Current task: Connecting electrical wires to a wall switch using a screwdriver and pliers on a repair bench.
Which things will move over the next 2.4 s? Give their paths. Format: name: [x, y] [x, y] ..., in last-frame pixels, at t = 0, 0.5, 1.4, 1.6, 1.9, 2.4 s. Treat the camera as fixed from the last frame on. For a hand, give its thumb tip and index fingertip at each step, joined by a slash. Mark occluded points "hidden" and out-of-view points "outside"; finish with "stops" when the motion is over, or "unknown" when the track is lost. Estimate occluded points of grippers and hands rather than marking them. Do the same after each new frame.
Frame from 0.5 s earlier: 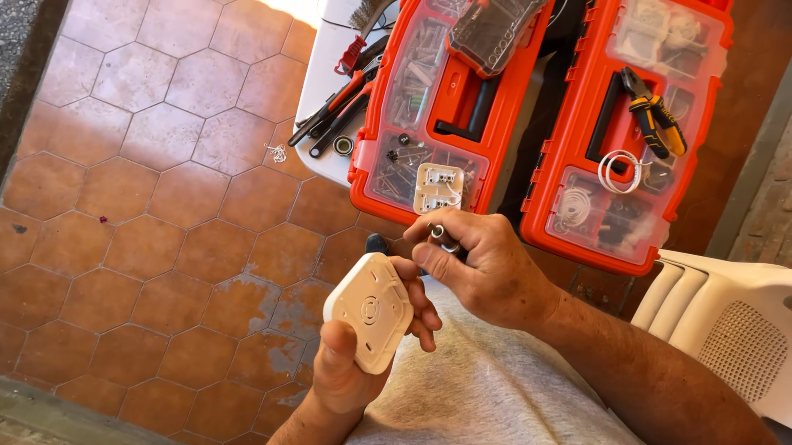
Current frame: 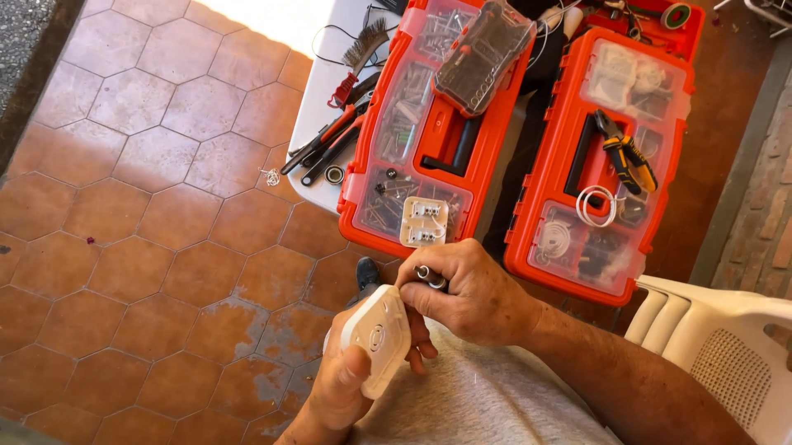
white square plastic switch cover: [376, 339] [389, 328] [419, 397] [419, 396] [415, 348] [426, 357]
small dark screwdriver with metal tip: [431, 277] [458, 259] [453, 368] [450, 367] [479, 330] [434, 317]
left hand: [358, 353]/[421, 316] [353, 309]/[440, 290] [420, 375]/[417, 349] [420, 376]/[418, 347] [412, 342]/[409, 310] [430, 380]/[461, 315]
right hand: [392, 291]/[397, 305] [437, 271]/[434, 277] [440, 407]/[471, 362] [439, 404]/[475, 361] [459, 353]/[443, 322] [439, 319]/[431, 300]

